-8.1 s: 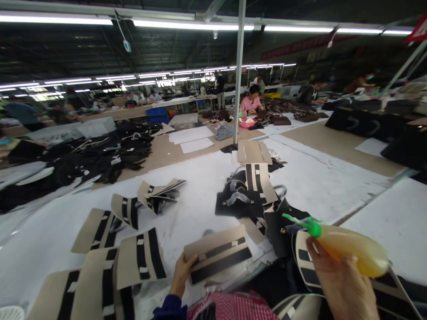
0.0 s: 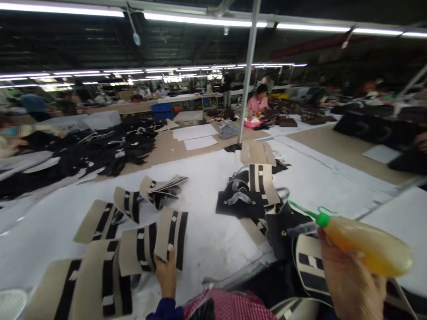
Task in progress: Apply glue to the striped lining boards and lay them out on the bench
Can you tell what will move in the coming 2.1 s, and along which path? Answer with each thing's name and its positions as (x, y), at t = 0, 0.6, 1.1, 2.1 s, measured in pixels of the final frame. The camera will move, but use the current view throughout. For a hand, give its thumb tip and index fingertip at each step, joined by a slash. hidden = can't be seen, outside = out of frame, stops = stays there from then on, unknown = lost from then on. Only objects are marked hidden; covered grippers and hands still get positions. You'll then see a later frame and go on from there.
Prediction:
glue bottle with green nozzle: (364, 244) (420, 279) outside (325, 251)
beige lining board with black stripes: (286, 231) (295, 232) (310, 231) (257, 288)
left hand: (170, 248)/(159, 248) (277, 253)/(272, 250) (280, 236)/(278, 249) (230, 270)/(229, 265)
right hand: (357, 245)/(371, 234) (416, 276)/(409, 259) outside/(416, 259) (327, 249)/(315, 236)

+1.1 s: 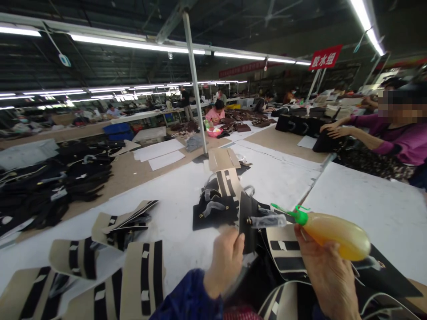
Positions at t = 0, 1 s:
glue bottle with green nozzle: (334, 236) (275, 235)
beige lining board with black stripes: (250, 224) (229, 296)
left hand: (243, 234)/(244, 247) (212, 287)/(212, 282)
right hand: (330, 233)/(323, 220) (274, 233)/(268, 224)

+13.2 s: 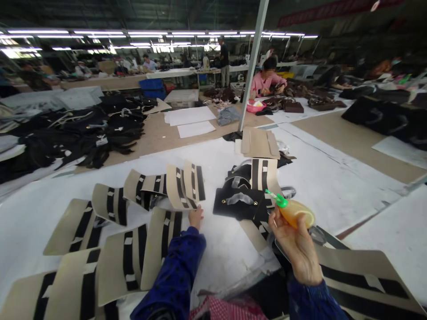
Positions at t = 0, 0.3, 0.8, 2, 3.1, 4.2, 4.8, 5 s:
glue bottle with green nozzle: (296, 213) (315, 226) (343, 250) outside (218, 283) (189, 250) stops
black panel with wrapped handle: (239, 203) (239, 203) (244, 204) (222, 242) (220, 237) stops
striped board with black reverse: (257, 233) (257, 233) (257, 233) (257, 233) (257, 233) (257, 233) (257, 233) (248, 234)
left hand: (201, 204)/(201, 206) (223, 209)/(220, 203) (237, 201)/(235, 197) (216, 269)/(214, 257) (225, 302)/(215, 264) (193, 250)/(186, 239) (197, 283)/(193, 265) (209, 268)/(202, 248)
right hand: (304, 211)/(292, 205) (324, 224)/(308, 215) (358, 251)/(332, 234) outside (234, 278)/(206, 291) (250, 228)/(256, 218) (256, 221)/(263, 215) (258, 223)/(263, 218)

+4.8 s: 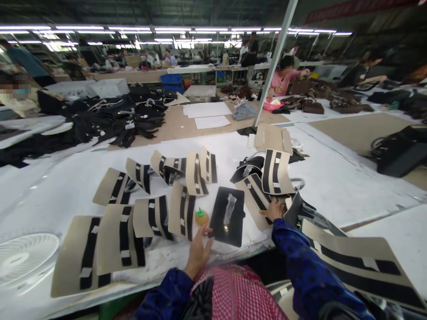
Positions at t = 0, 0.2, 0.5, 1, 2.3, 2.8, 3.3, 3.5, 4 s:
striped board with black reverse: (256, 200) (257, 204) (270, 204) (283, 175) (266, 196) (267, 195) (273, 195) (266, 209) (256, 211)
left hand: (211, 237)/(208, 224) (221, 228)/(216, 213) (228, 210)/(223, 200) stops
right hand: (264, 204)/(271, 200) (266, 205)/(271, 202) (281, 204)/(286, 203) (280, 188)/(280, 188) (259, 184)/(265, 180) (256, 181)/(261, 178) (265, 178)/(269, 174) (252, 190)/(253, 186) (245, 212)/(244, 205)

